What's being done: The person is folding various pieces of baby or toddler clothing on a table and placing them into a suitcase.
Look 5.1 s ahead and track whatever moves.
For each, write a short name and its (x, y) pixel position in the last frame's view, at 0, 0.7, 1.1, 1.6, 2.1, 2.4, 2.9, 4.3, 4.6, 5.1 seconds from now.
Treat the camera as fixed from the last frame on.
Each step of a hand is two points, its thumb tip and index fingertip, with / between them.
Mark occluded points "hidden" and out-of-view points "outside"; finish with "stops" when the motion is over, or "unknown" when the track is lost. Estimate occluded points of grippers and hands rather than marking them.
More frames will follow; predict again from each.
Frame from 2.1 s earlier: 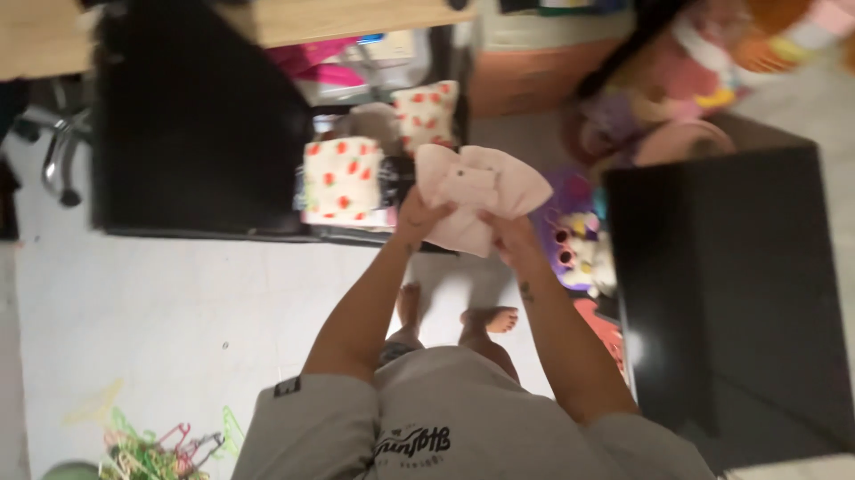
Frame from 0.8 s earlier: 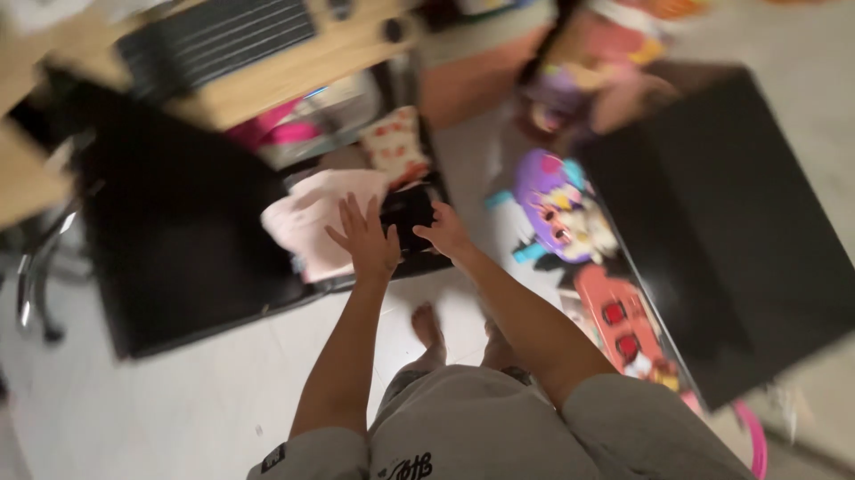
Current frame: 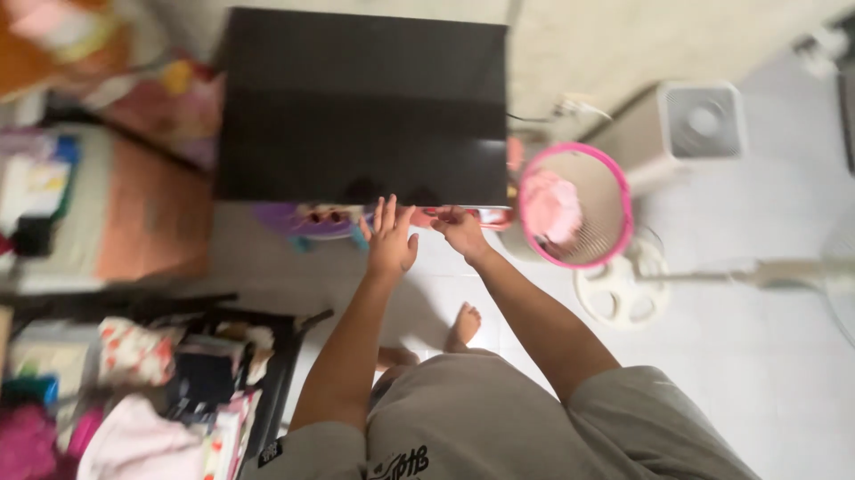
light pink toddler T-shirt: (565, 208) (565, 208) (565, 208) (548, 195) (568, 194) (592, 198) (611, 144) (403, 137) (418, 121) (426, 94)
left hand: (414, 236)/(410, 207) (546, 223)/(555, 201) (553, 207)/(559, 192) (555, 196)/(556, 181) (582, 202)/(578, 201) (614, 163)/(617, 164) (617, 163)/(615, 133) (398, 88)/(402, 75) (401, 116)/(398, 78) (383, 88)/(391, 64)
right hand: (433, 220)/(437, 211) (581, 229)/(581, 227) (577, 213)/(575, 215) (559, 213)/(557, 215) (574, 211)/(575, 212) (595, 199)/(607, 187) (653, 119)/(622, 118) (394, 82)/(395, 62) (443, 77)/(435, 69) (484, 36)/(434, 46)

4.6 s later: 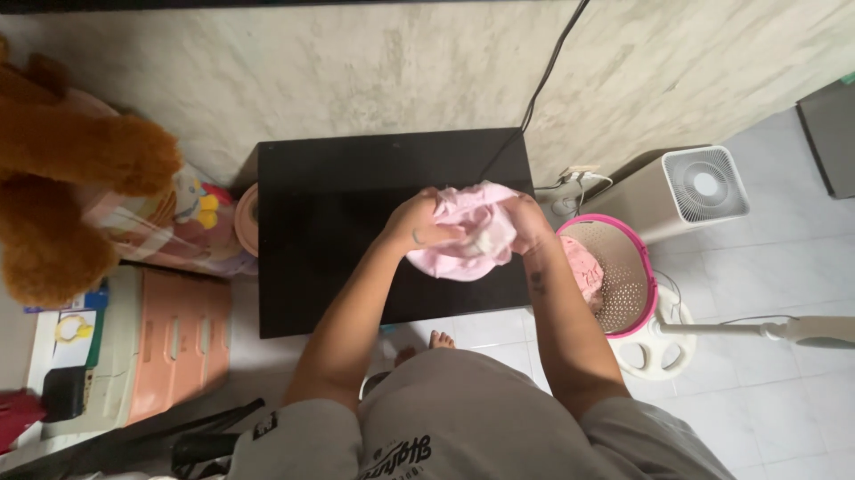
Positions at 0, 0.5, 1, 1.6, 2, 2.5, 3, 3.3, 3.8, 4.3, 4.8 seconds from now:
light pink toddler T-shirt: (468, 232) (474, 212) (466, 217) (449, 220) (463, 215) (463, 216) (466, 213) (454, 215) (464, 216) (469, 227) (468, 215)
left hand: (461, 234)/(455, 205) (448, 216)/(449, 196) (450, 213)/(452, 203) (473, 222)/(485, 184) (459, 198)/(455, 197) (461, 183)/(469, 184) (449, 202)/(448, 192) (465, 217)/(461, 191) (451, 199)/(461, 177) (456, 200)/(461, 190) (451, 192)/(463, 190)
right hand: (491, 203)/(483, 196) (522, 174)/(483, 182) (491, 192)/(480, 182) (480, 205)/(480, 201) (531, 185)/(530, 187) (506, 192)/(495, 205) (540, 180)/(531, 188) (485, 211)/(483, 200) (496, 198)/(500, 195) (501, 185)/(500, 193) (501, 190)/(499, 189)

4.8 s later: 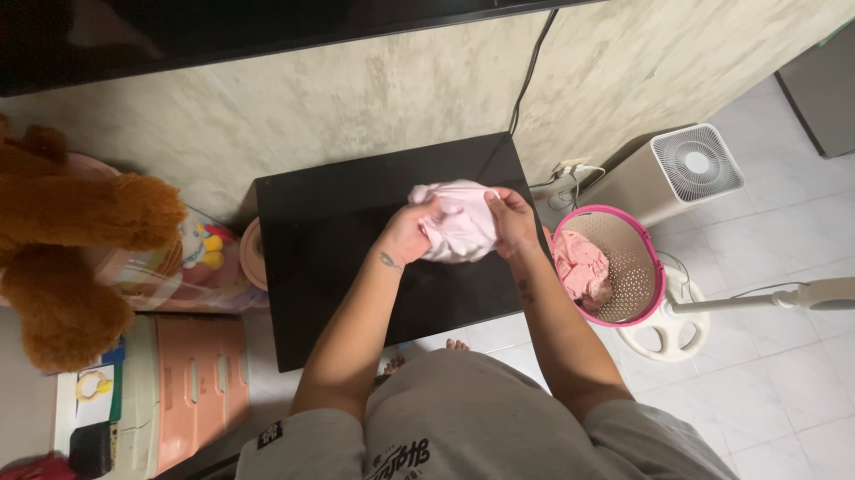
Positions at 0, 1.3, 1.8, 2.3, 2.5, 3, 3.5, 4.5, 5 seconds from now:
light pink toddler T-shirt: (458, 221) (458, 223) (444, 233) (449, 226) (452, 230) (454, 232) (465, 194) (455, 199) (439, 214)
left hand: (437, 201)/(450, 198) (414, 204)/(416, 200) (432, 214)/(433, 197) (395, 206)/(391, 199) (397, 195)/(391, 189) (418, 234)/(417, 216) (415, 217)/(417, 207) (387, 203)/(384, 204) (356, 188)/(360, 180)
right hand: (488, 193)/(485, 193) (519, 178)/(515, 185) (457, 191)/(462, 192) (508, 206)/(502, 204) (504, 210)/(491, 203) (505, 182)/(506, 177) (517, 194)/(524, 174) (509, 191)/(512, 163) (528, 189)/(526, 182)

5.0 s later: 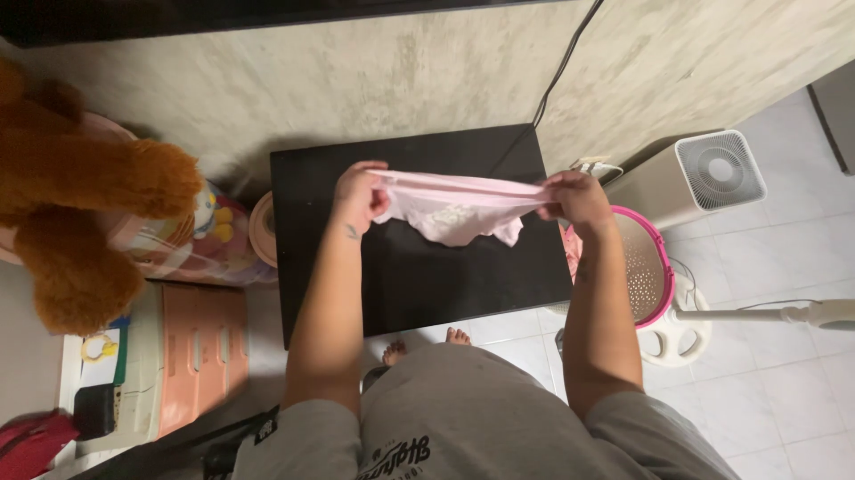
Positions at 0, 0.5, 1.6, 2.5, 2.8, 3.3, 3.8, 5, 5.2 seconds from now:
light pink toddler T-shirt: (457, 207) (469, 177) (474, 200) (446, 170) (425, 207) (419, 228) (417, 227) (425, 212) (426, 220)
left hand: (374, 173)/(379, 165) (392, 162)/(398, 148) (397, 153)/(393, 148) (386, 207)/(386, 199) (382, 270)/(387, 269) (374, 242)/(374, 242) (358, 190)/(357, 184) (401, 278)/(400, 276) (399, 277)/(398, 275)
right hand: (551, 188)/(550, 182) (549, 177)/(551, 158) (535, 211)/(522, 198) (527, 212)/(519, 208) (489, 269)/(485, 259) (466, 237)/(467, 235) (379, 193)/(368, 178) (479, 271)/(474, 263) (484, 270)/(480, 264)

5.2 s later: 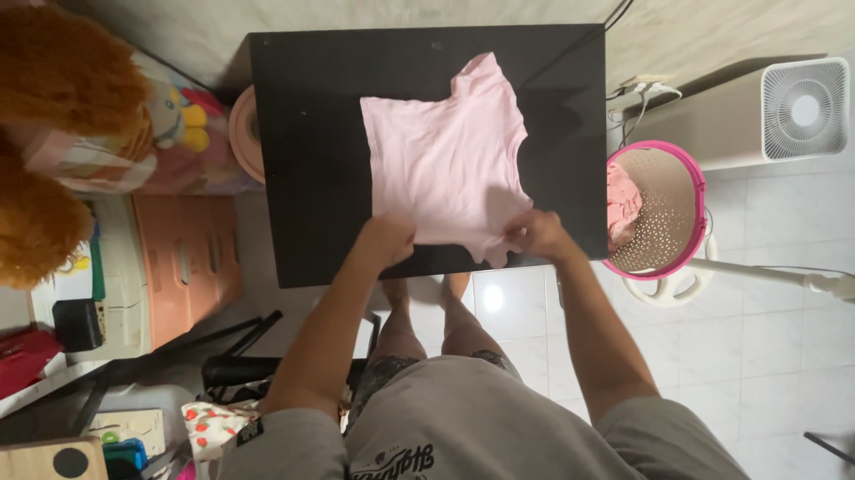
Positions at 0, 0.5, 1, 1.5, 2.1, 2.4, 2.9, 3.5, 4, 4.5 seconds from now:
light pink toddler T-shirt: (446, 167) (443, 155) (441, 166) (435, 169) (434, 167) (433, 170) (429, 166) (437, 180) (443, 190) (447, 191)
left hand: (407, 236)/(406, 233) (391, 182)/(373, 168) (446, 196)/(443, 175) (496, 159)/(495, 160) (468, 185)/(456, 180) (464, 173)/(460, 175) (461, 198)/(454, 182) (371, 145)/(362, 125) (374, 185)/(372, 181) (452, 184)/(454, 176)
right hand: (510, 237)/(506, 229) (511, 170)/(521, 162) (511, 200)/(517, 190) (510, 192)/(495, 192) (492, 188)/(503, 189) (498, 202)/(489, 182) (495, 199)/(496, 179) (488, 110)/(498, 87) (516, 178)/(519, 161) (521, 155)/(529, 154)

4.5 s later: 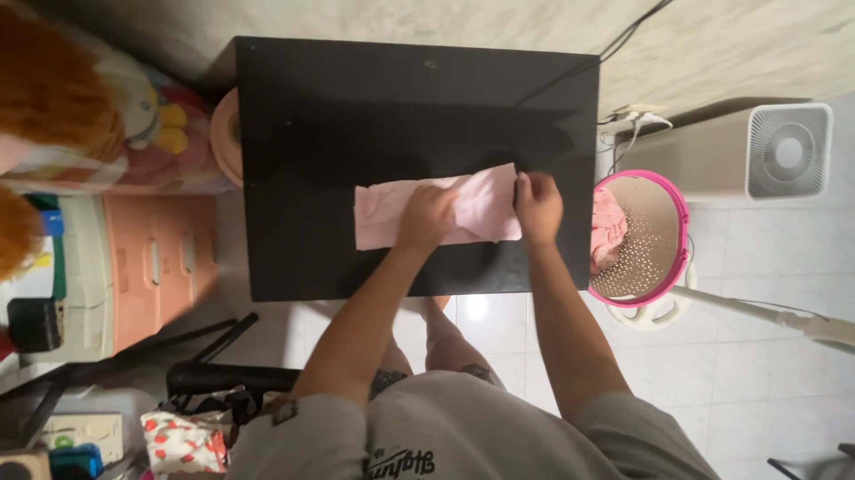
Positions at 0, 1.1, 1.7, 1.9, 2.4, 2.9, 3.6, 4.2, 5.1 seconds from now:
light pink toddler T-shirt: (444, 209) (430, 213) (448, 211) (440, 210) (440, 216) (435, 216) (429, 221) (429, 216) (496, 206)
left hand: (449, 203)/(453, 194) (355, 190)/(353, 196) (392, 186)/(389, 182) (448, 215)/(454, 210) (458, 207)/(455, 207) (453, 203)/(449, 196) (452, 212)/(457, 196) (368, 216)/(338, 204) (493, 225)/(502, 219)
right hand: (520, 177)/(528, 176) (377, 205)/(378, 189) (416, 205)/(417, 191) (479, 201)/(479, 193) (502, 230)/(495, 215) (498, 203)/(496, 212) (495, 204)/(500, 188) (421, 215)/(415, 206) (517, 207)/(521, 181)

